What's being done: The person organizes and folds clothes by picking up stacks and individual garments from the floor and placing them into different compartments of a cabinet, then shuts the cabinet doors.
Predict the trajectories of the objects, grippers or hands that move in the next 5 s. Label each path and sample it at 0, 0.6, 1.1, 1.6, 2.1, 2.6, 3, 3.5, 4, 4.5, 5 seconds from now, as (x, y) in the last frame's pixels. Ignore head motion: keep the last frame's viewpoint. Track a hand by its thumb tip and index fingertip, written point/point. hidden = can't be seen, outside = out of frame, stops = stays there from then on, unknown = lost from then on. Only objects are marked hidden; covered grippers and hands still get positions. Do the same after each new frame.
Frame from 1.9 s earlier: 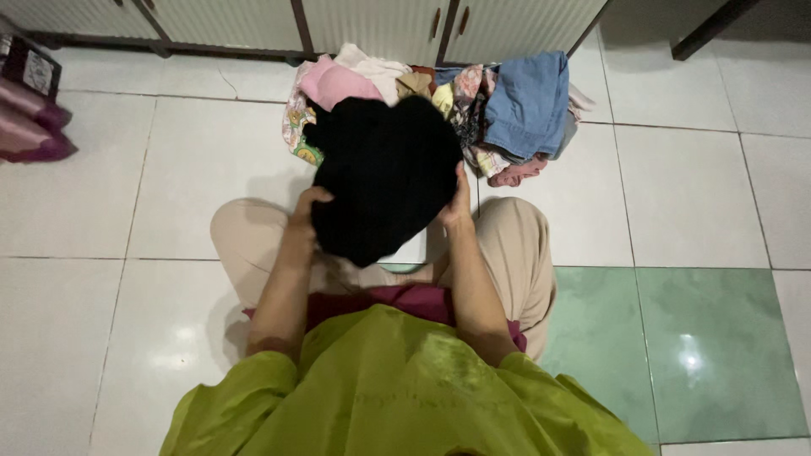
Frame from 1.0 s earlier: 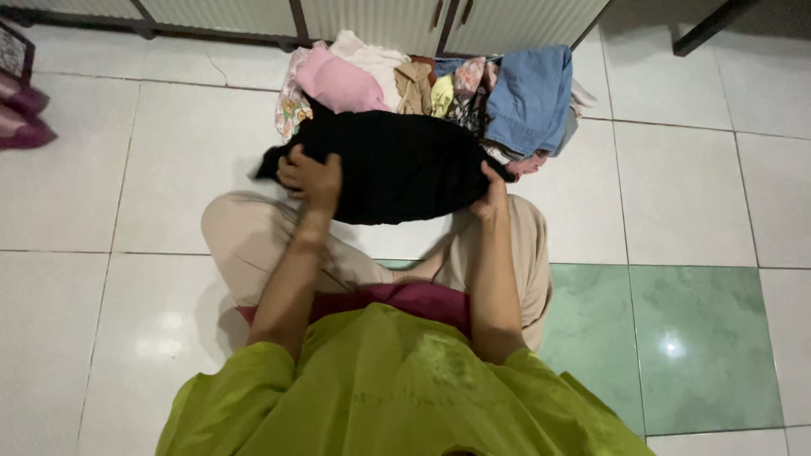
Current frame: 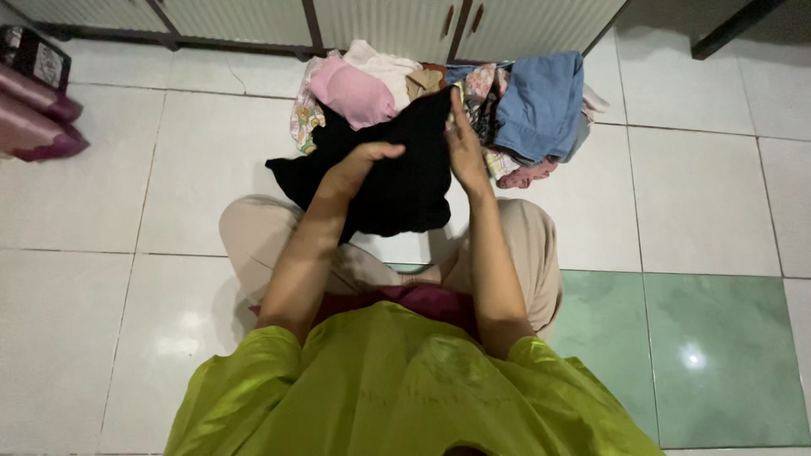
black garment: (387, 175) (376, 143) (401, 149) (406, 107) (423, 80) (406, 111) (428, 104) (429, 116) (428, 141) (423, 158) (422, 174)
left hand: (398, 149)/(416, 153) (314, 77)/(353, 63) (349, 93)/(375, 106) (343, 75)/(375, 59) (419, 148)/(377, 87) (300, 76)/(293, 49) (421, 169)/(373, 100) (399, 104)/(346, 48) (436, 134)/(412, 29) (449, 120)/(436, 96) (444, 149)/(464, 113)
right hand: (447, 128)/(455, 98) (447, 180)/(416, 158) (498, 108)/(449, 90) (509, 77)/(456, 38) (502, 66)/(444, 29) (511, 89)/(488, 120) (480, 98)/(447, 68) (560, 95)/(502, 45) (476, 108)/(484, 57) (471, 146)/(479, 95) (470, 116)/(484, 82)

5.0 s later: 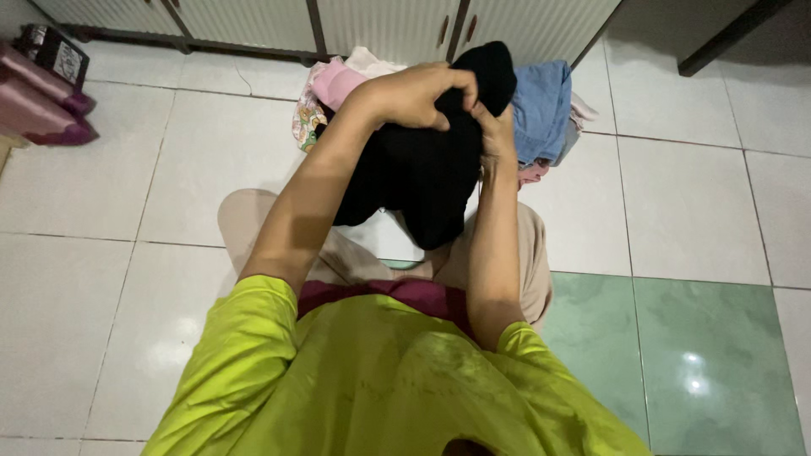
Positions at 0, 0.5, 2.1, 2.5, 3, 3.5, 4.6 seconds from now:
black garment: (424, 158) (450, 144) (382, 164) (381, 174) (382, 178) (376, 164) (393, 143)
left hand: (447, 131)/(467, 95) (474, 79)/(482, 40) (274, 188)/(261, 153) (275, 191)/(247, 174) (286, 194)/(261, 191) (417, 212)/(419, 167) (450, 180)/(449, 132)
right hand: (471, 105)/(485, 75) (369, 163)/(387, 135) (432, 205)/(447, 176) (491, 176)/(471, 184) (479, 186)/(489, 184) (449, 209)/(460, 204) (462, 150)/(471, 130)

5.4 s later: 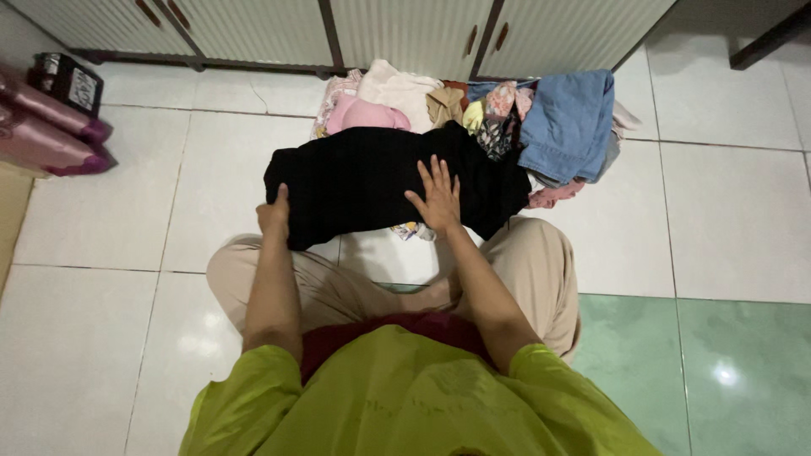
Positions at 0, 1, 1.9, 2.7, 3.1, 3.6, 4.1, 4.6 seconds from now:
black garment: (390, 181) (388, 185) (416, 178) (415, 171) (407, 166) (408, 162) (405, 153) (420, 167)
left hand: (288, 186)/(268, 205) (296, 201)/(296, 202) (374, 197)/(364, 174) (376, 206)/(357, 185) (354, 205)/(350, 198) (363, 207)/(363, 191) (380, 193)/(378, 183) (358, 213)/(358, 191)
right hand: (407, 193)/(422, 161) (350, 256)/(348, 240) (392, 193)/(405, 173) (428, 173)/(428, 164) (401, 185)/(417, 151) (371, 178)/(379, 145) (369, 172)/(374, 139) (415, 198)/(419, 173)

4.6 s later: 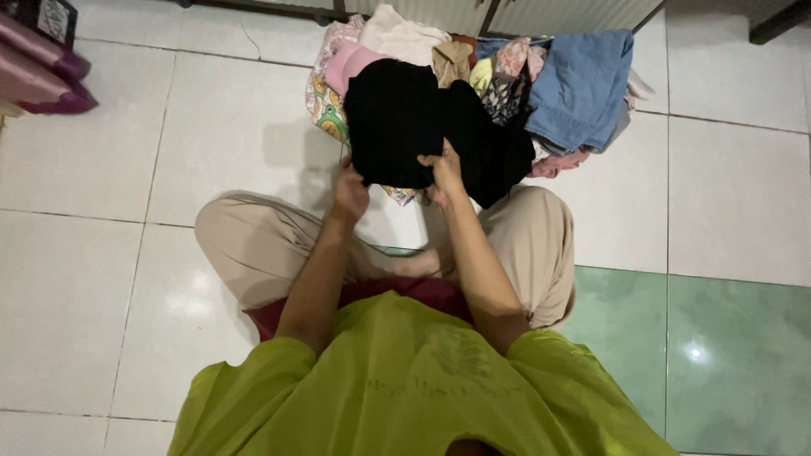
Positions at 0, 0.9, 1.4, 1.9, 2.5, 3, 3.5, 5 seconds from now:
black garment: (428, 129) (444, 124) (456, 104) (474, 68) (449, 99) (445, 107) (452, 105) (430, 137)
left hand: (361, 175)/(361, 152) (401, 139)/(405, 134) (447, 137)/(438, 109) (436, 121)/(426, 104) (448, 176)/(421, 156) (433, 166)/(425, 159) (448, 174)/(438, 157) (369, 84)/(359, 52)
right hand: (421, 162)/(427, 136) (410, 156)/(428, 111) (472, 120)/(480, 107) (511, 75)/(519, 60) (505, 105)/(485, 90) (492, 116)/(473, 103) (497, 117)/(482, 103) (490, 122)/(476, 110)

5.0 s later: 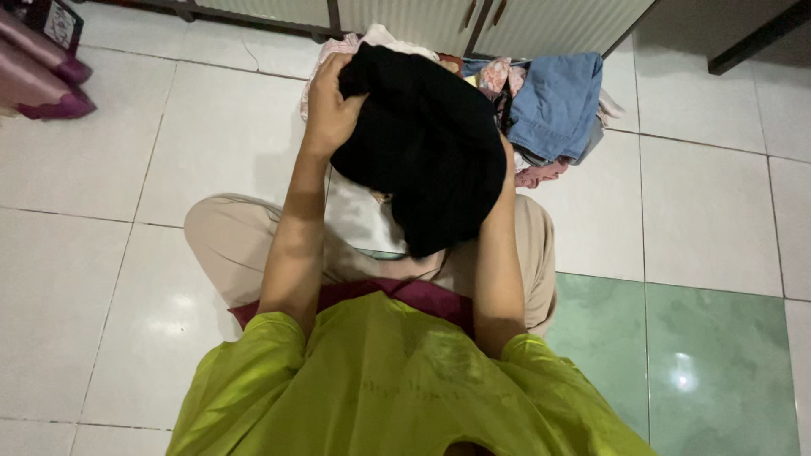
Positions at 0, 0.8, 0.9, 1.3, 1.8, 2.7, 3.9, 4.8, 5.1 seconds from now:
black garment: (424, 142) (403, 151) (396, 143) (387, 144) (393, 141) (399, 164) (371, 173) (360, 172) (374, 168)
left hand: (369, 90)/(361, 60) (367, 118)/(370, 111) (353, 105)/(361, 97) (345, 84)/(364, 78) (360, 102)/(355, 86) (386, 110)/(391, 108) (316, 151)/(358, 140) (325, 151)/(356, 143) (334, 148)/(365, 143)
right hand: (480, 131)/(467, 120) (457, 123)/(441, 117) (442, 136)/(433, 127) (430, 132)/(426, 115) (413, 141)/(416, 117) (428, 154)/(428, 126) (406, 208)/(405, 193) (392, 189)/(403, 168) (414, 162)/(421, 152)

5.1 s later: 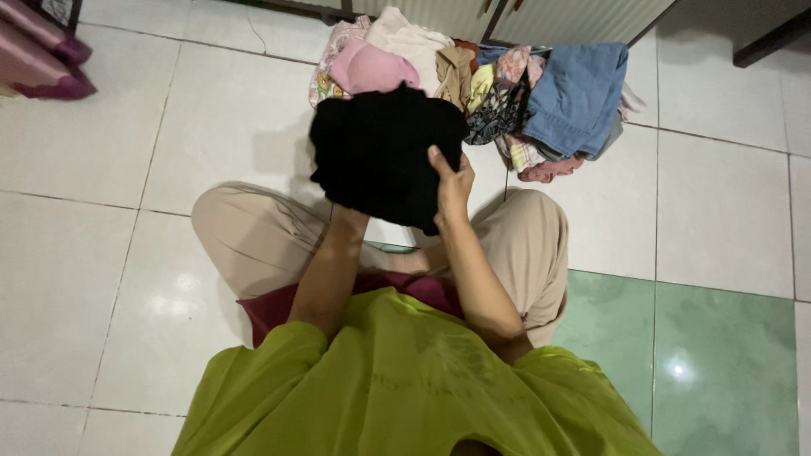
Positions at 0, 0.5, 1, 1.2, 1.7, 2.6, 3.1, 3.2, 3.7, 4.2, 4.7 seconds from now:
black garment: (387, 156) (411, 162) (436, 166) (457, 167) (444, 164) (421, 167) (438, 172) (438, 172) (434, 179) (432, 179) (442, 181)
left hand: (346, 134)/(377, 128) (372, 121)/(398, 119) (390, 115)/(406, 114) (423, 124)/(418, 121) (446, 158)/(431, 127) (415, 155)/(395, 145) (429, 149)/(389, 136) (423, 146)/(387, 130) (395, 151)/(392, 143) (402, 159)/(400, 152) (402, 140)/(408, 143)
right hand: (429, 151)/(437, 140) (457, 160)/(440, 154) (477, 161)/(464, 159) (488, 160)/(484, 160) (466, 158)/(467, 164) (445, 154)/(444, 153) (450, 152)/(467, 129) (433, 160)/(444, 135) (418, 158)/(439, 148) (416, 150)/(423, 149) (415, 156)/(415, 154)

